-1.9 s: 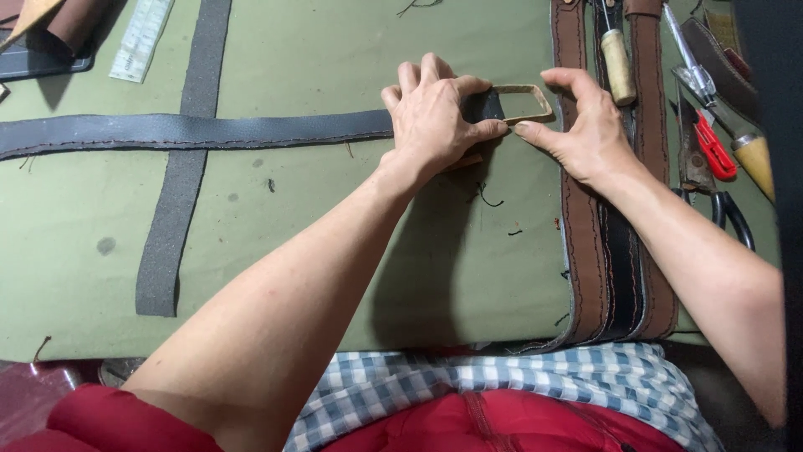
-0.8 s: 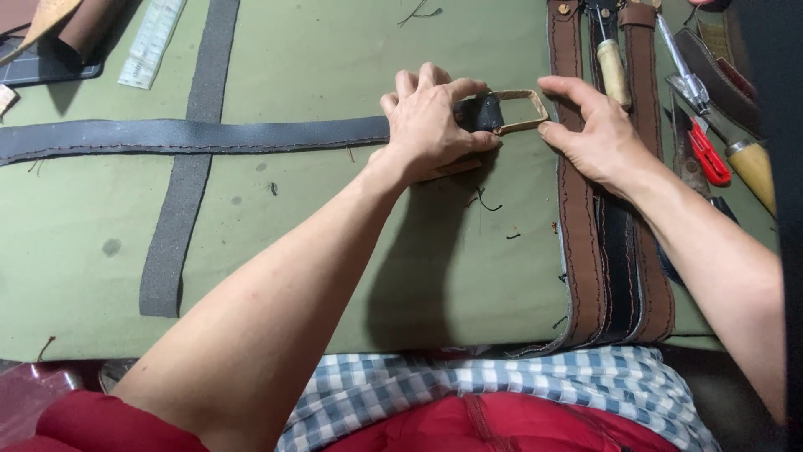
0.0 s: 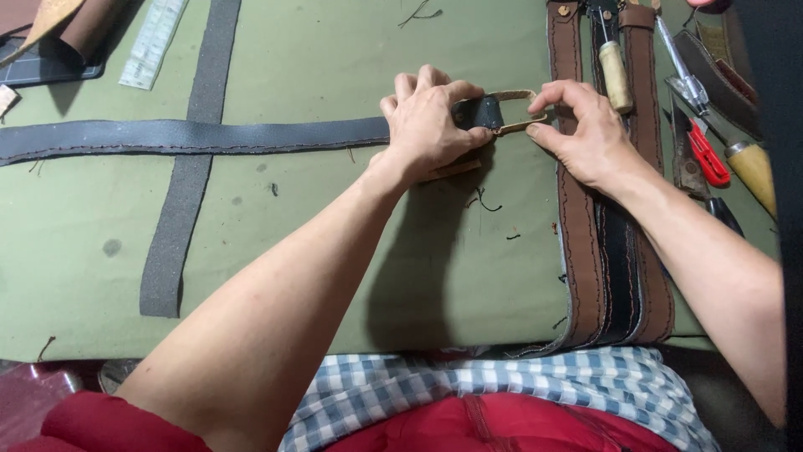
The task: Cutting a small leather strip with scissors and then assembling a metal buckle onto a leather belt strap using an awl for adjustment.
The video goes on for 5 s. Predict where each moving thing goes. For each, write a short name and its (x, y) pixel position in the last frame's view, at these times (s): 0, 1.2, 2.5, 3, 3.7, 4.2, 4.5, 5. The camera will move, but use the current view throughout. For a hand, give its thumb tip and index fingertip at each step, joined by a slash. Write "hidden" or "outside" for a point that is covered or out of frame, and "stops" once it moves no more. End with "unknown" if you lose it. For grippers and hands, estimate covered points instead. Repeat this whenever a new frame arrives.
small tan leather strip: (454, 171) (454, 171) (458, 170) (470, 146) (520, 114) (537, 100) stops
left hand: (489, 133)/(480, 94) (508, 132)/(484, 90) (434, 185)/(428, 177) (445, 165)/(445, 159) (468, 136)/(474, 137) (447, 171)/(459, 168) stops
right hand: (534, 132)/(533, 112) (539, 134)/(537, 73) (496, 175)/(489, 160) (501, 151)/(499, 149) (559, 107)/(564, 111) (563, 93)/(570, 96) stops

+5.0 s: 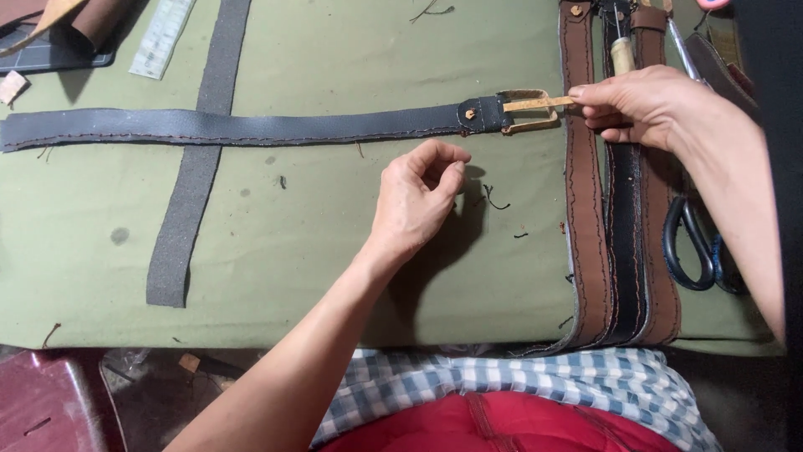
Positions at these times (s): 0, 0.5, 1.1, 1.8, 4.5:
small tan leather strip: (545, 103) (544, 104) (543, 105) (545, 104) (487, 58)
large black-handled scissors: (693, 229) (693, 229) (693, 229) (693, 229) (789, 206)
left hand: (455, 167)/(467, 166) (455, 168)/(467, 167) (453, 168)/(466, 167) (456, 168)/(466, 164) (494, 59)/(492, 74)
right hand: (568, 95)/(577, 99) (567, 97)/(576, 100) (566, 99)/(575, 101) (569, 98)/(577, 101) (722, 246)/(744, 239)

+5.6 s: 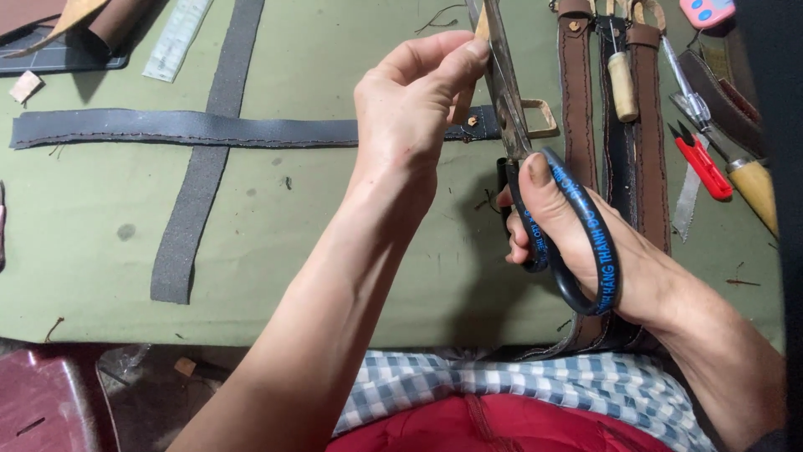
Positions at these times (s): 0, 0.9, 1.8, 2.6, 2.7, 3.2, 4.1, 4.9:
small tan leather strip: (477, 53) (485, 59) (486, 72) (495, 73) (497, 72) (489, 61) (488, 61) (476, 54)
large black-handled scissors: (527, 169) (532, 176) (540, 188) (538, 195) stops
left hand: (482, 46)/(475, 47) (490, 57)/(481, 56) (491, 65)/(485, 62) (500, 72)/(495, 68) (501, 73)/(496, 69) (483, 70)/(479, 68) (476, 65)/(473, 67) (471, 64)/(478, 67)
right hand: (529, 162)/(505, 223) (490, 203)/(527, 251) (524, 235)/(532, 250) (517, 238)/(535, 270) (517, 239)/(538, 272) (511, 238)/(555, 294) (516, 230)/(542, 263) (512, 234)/(528, 267)

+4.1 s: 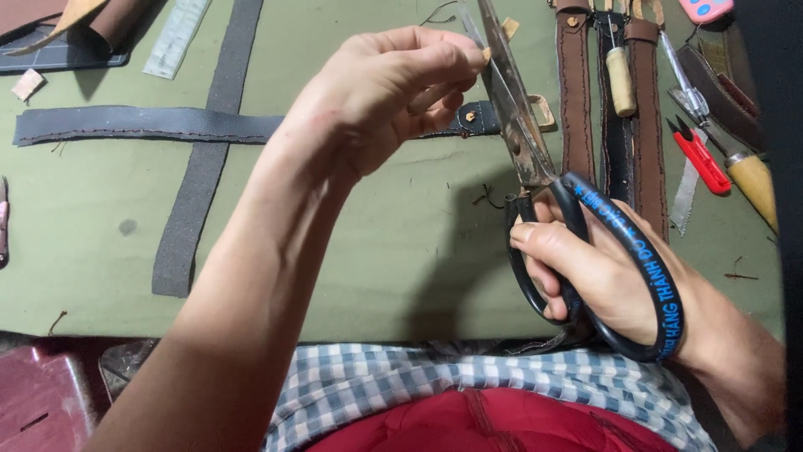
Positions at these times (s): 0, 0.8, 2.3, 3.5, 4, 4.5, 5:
small tan leather strip: (482, 55) (470, 48) (471, 62) (467, 54) (471, 56) (492, 48) (502, 51)
large black-handled scissors: (542, 191) (538, 191) (533, 198) (539, 193) (561, 191) (588, 194) (603, 196)
left hand: (471, 59)/(467, 61) (465, 58)/(473, 62) (451, 70)/(465, 71) (446, 62)/(436, 72) (453, 63)/(468, 71) (479, 50)/(484, 62) (482, 52)/(488, 61)
right hand: (512, 224)/(538, 257) (508, 228)/(523, 261) (504, 233)/(529, 271) (503, 223)/(545, 276) (528, 222)/(586, 281) (564, 236)/(599, 273) (578, 238)/(628, 289)

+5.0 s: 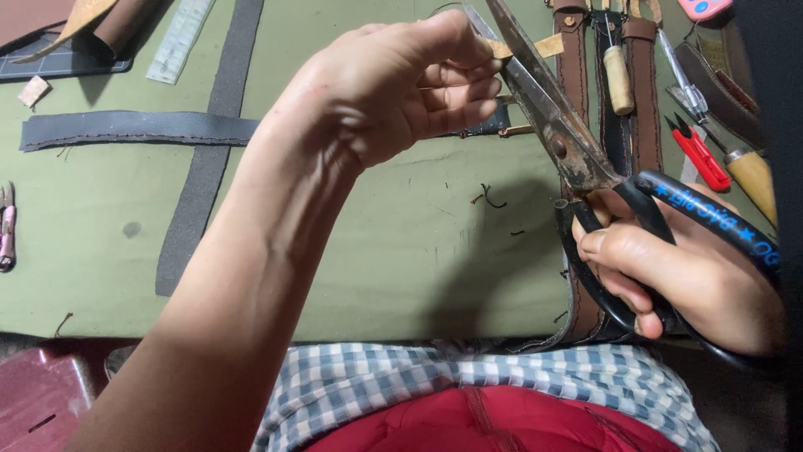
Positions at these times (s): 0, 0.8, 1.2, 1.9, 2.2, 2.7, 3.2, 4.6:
small tan leather strip: (497, 49) (469, 22) (478, 14) (482, 25) (479, 27) (483, 35) (476, 19) (473, 54)
large black-handled scissors: (600, 191) (596, 143) (559, 168) (547, 158) (546, 156) (545, 160) (544, 158) (577, 133)
left hand: (478, 50)/(484, 59) (453, 32)/(472, 41) (462, 26)/(482, 38) (470, 35)/(484, 45) (466, 39)/(481, 47) (471, 46)/(483, 52) (466, 35)/(478, 42) (459, 63)/(492, 55)
right hand: (575, 234)/(626, 283) (555, 174)/(562, 220) (524, 196)/(520, 233) (507, 194)/(528, 237) (509, 191)/(524, 233) (515, 184)/(520, 239) (504, 189)/(524, 241) (540, 157)/(540, 207)

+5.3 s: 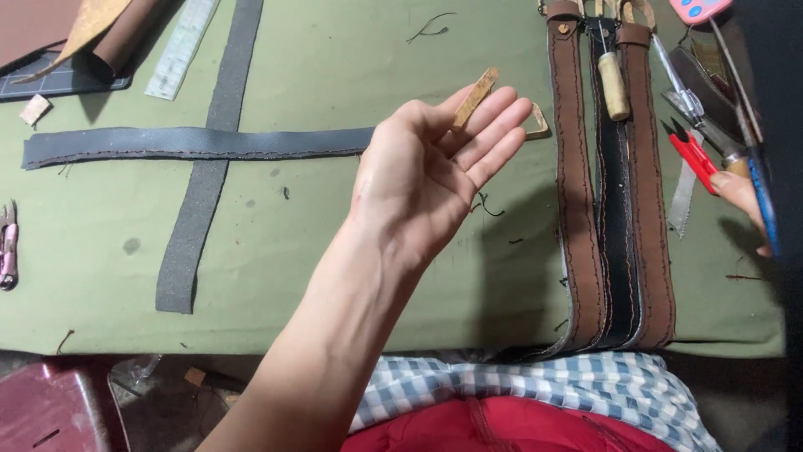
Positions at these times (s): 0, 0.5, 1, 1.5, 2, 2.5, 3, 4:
small tan leather strip: (474, 99) (491, 85) (530, 141) (538, 117) (529, 114) (531, 114) (545, 95) (528, 112)
large black-handled scissors: (675, 175) (691, 177) (678, 178) (639, 180) stops
left hand: (454, 125)/(486, 92) (472, 118)/(480, 107) (498, 139)/(506, 145) (473, 140)/(476, 136) (444, 175)/(453, 170) stops

